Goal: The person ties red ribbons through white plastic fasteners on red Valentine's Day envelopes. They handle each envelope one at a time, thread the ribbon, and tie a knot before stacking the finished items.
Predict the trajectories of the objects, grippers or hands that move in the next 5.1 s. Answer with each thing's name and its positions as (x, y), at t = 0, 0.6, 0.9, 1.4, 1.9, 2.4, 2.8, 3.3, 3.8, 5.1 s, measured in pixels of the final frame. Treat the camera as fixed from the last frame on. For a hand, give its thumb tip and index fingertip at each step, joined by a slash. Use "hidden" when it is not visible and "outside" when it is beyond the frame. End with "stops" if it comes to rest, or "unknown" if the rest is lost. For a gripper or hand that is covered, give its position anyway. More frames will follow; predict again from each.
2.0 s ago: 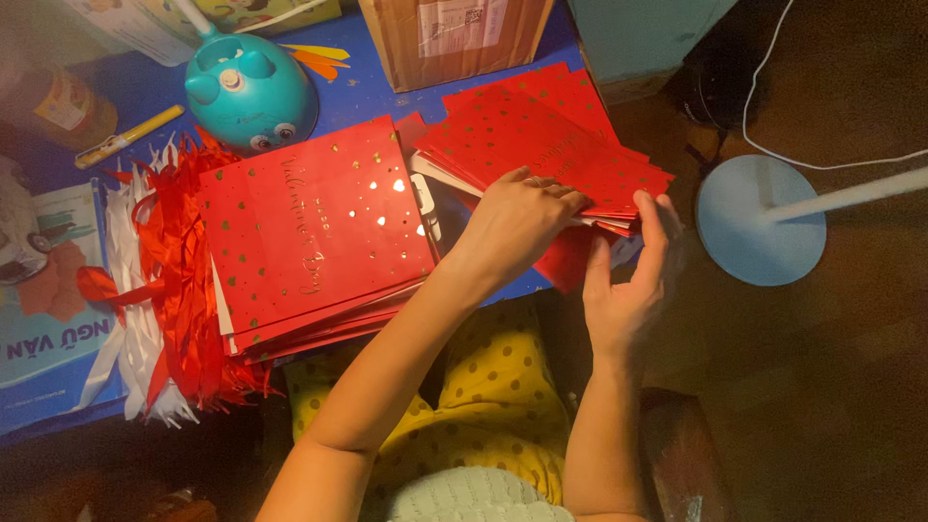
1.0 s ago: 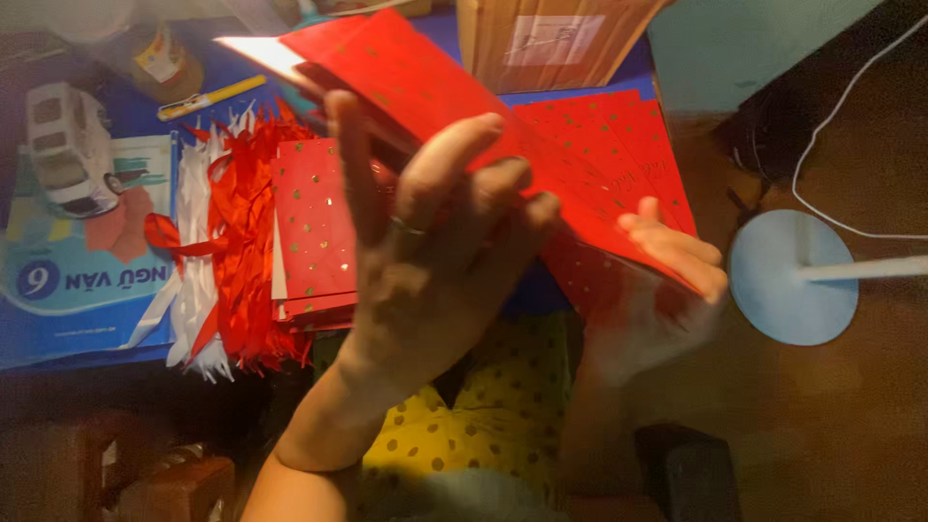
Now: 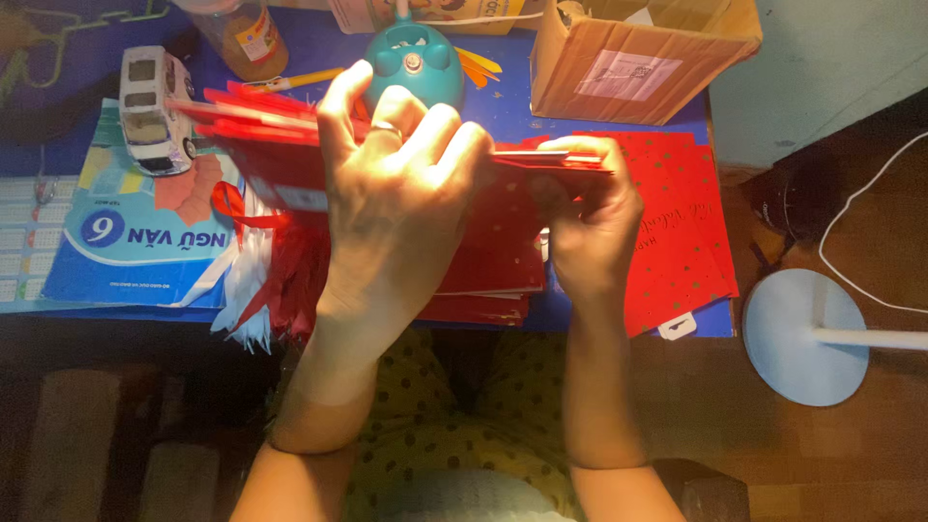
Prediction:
first bundle of red Valentine's envelopes: (406, 196) (376, 213) (366, 224) (422, 208) stops
second bundle of red Valentine's envelopes: (660, 229) (660, 229) (660, 229) (660, 229) (660, 229) (652, 220) (646, 210) (663, 207) (660, 202) (703, 234)
left hand: (455, 159)/(455, 165) (462, 196)/(481, 124) (464, 201)/(487, 171) (498, 276)/(513, 260) (565, 313)/(572, 303) (610, 341)/(613, 289) (628, 327)/(625, 263) (638, 323)/(639, 257) (665, 343)/(690, 269) (667, 240)/(741, 192)
right hand: (531, 177)/(550, 152) (488, 220)/(575, 123) (508, 229)/(495, 162) (540, 271)/(502, 232) (579, 276)/(589, 246) (692, 261)/(735, 254) (692, 260)/(716, 251) (713, 261)/(720, 245) (728, 277)/(751, 259) (766, 281)/(843, 260)

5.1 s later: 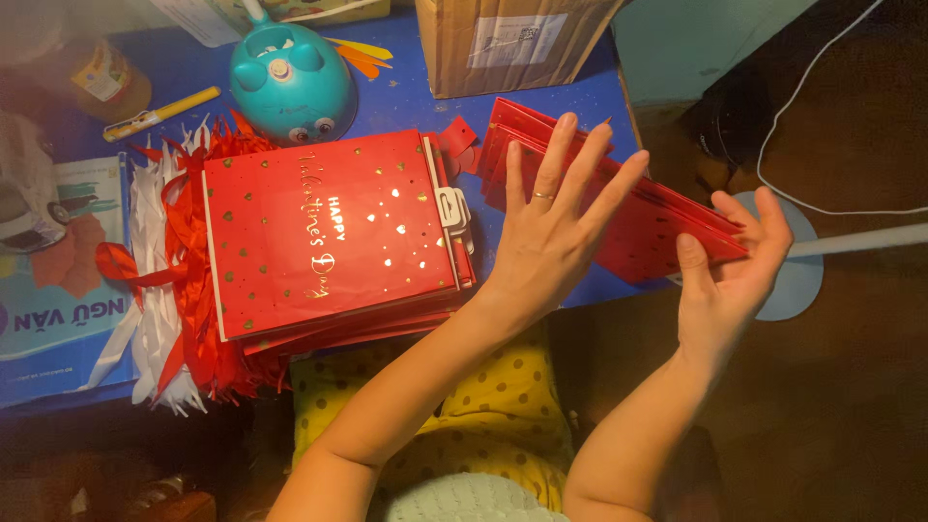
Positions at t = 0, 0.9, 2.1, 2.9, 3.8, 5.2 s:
second bundle of red Valentine's envelopes: (609, 203) (625, 140) (309, 246) (298, 233) (289, 221) (287, 226)
white plastic hang tab: hidden hidden hidden hidden (398, 299) (431, 318)
left hand: (582, 212)/(638, 152) (528, 193)/(456, 115) (405, 299)/(399, 246) (366, 278)/(368, 230) (363, 295)/(353, 292) (353, 291)/(346, 289)
right hand: (686, 233)/(755, 198) (757, 216)/(820, 191) (432, 230)/(418, 210) (389, 327)/(382, 321) (418, 297)/(407, 290) (470, 334)/(463, 324)

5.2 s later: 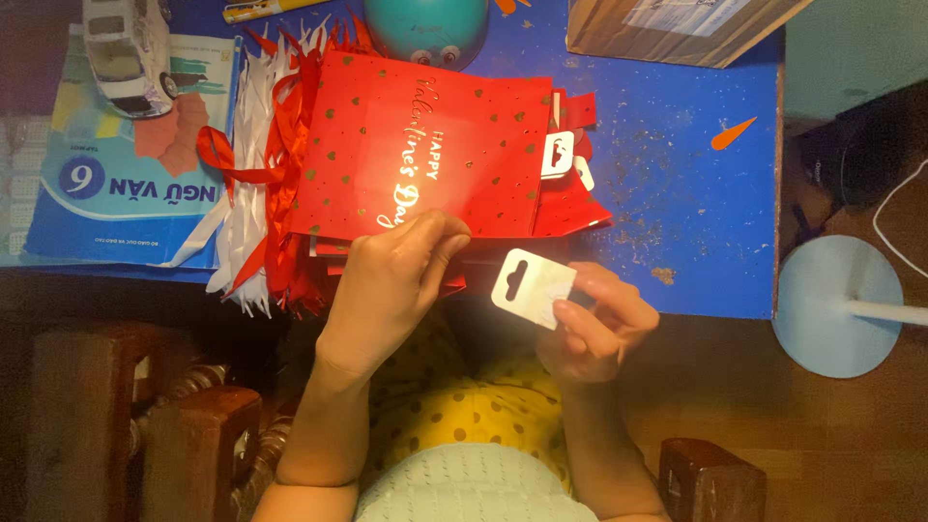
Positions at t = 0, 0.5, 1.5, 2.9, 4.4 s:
second bundle of red Valentine's envelopes: (425, 152) (428, 156) (426, 158) (425, 156) (431, 177)
white plastic hang tab: (532, 287) (552, 297) (644, 133) hidden hidden
left hand: (463, 239)/(455, 235) (510, 289)/(517, 260) (521, 256)/(522, 236) (504, 267)/(507, 209) (479, 252)/(498, 223)
right hand: (570, 315)/(567, 303) (569, 307)/(578, 317) (649, 138)/(639, 149) (614, 196)/(590, 168) (567, 255)/(582, 190)

